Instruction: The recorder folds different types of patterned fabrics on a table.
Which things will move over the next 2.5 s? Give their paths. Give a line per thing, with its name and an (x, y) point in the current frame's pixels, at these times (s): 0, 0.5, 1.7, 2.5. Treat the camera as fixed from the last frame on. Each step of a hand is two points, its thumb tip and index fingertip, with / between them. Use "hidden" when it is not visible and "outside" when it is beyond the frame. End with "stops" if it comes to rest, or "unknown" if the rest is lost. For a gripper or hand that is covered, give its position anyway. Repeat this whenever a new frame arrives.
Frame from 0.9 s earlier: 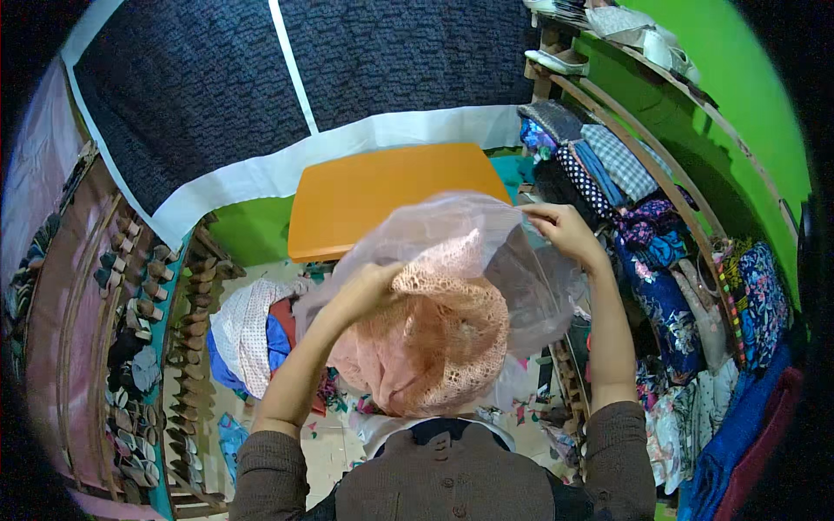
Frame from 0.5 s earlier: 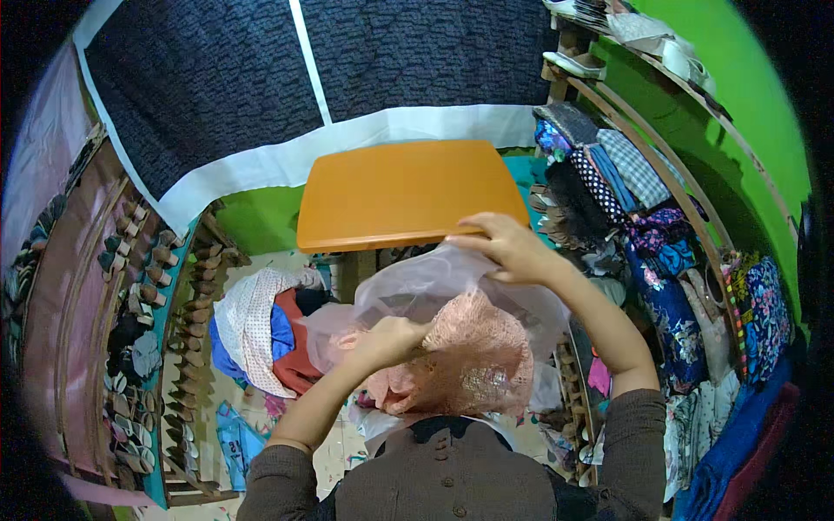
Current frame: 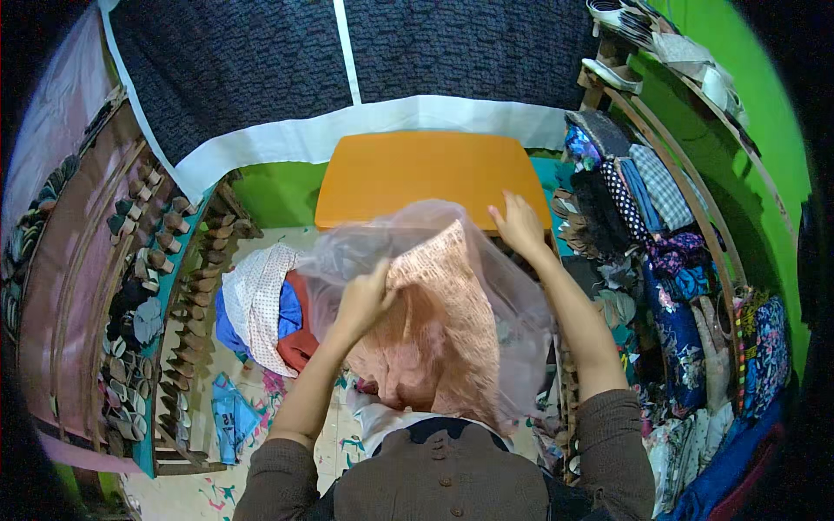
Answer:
peach lace fabric with sheer tulle layer: (427, 319) (424, 263) (442, 153) (425, 154)
left hand: (395, 292)/(389, 268) (401, 219)/(393, 203) (424, 48)/(397, 36) (363, 127)/(367, 111)
right hand: (497, 211)/(509, 193) (511, 255)/(508, 220) (481, 105)/(479, 96) (447, 175)/(462, 166)

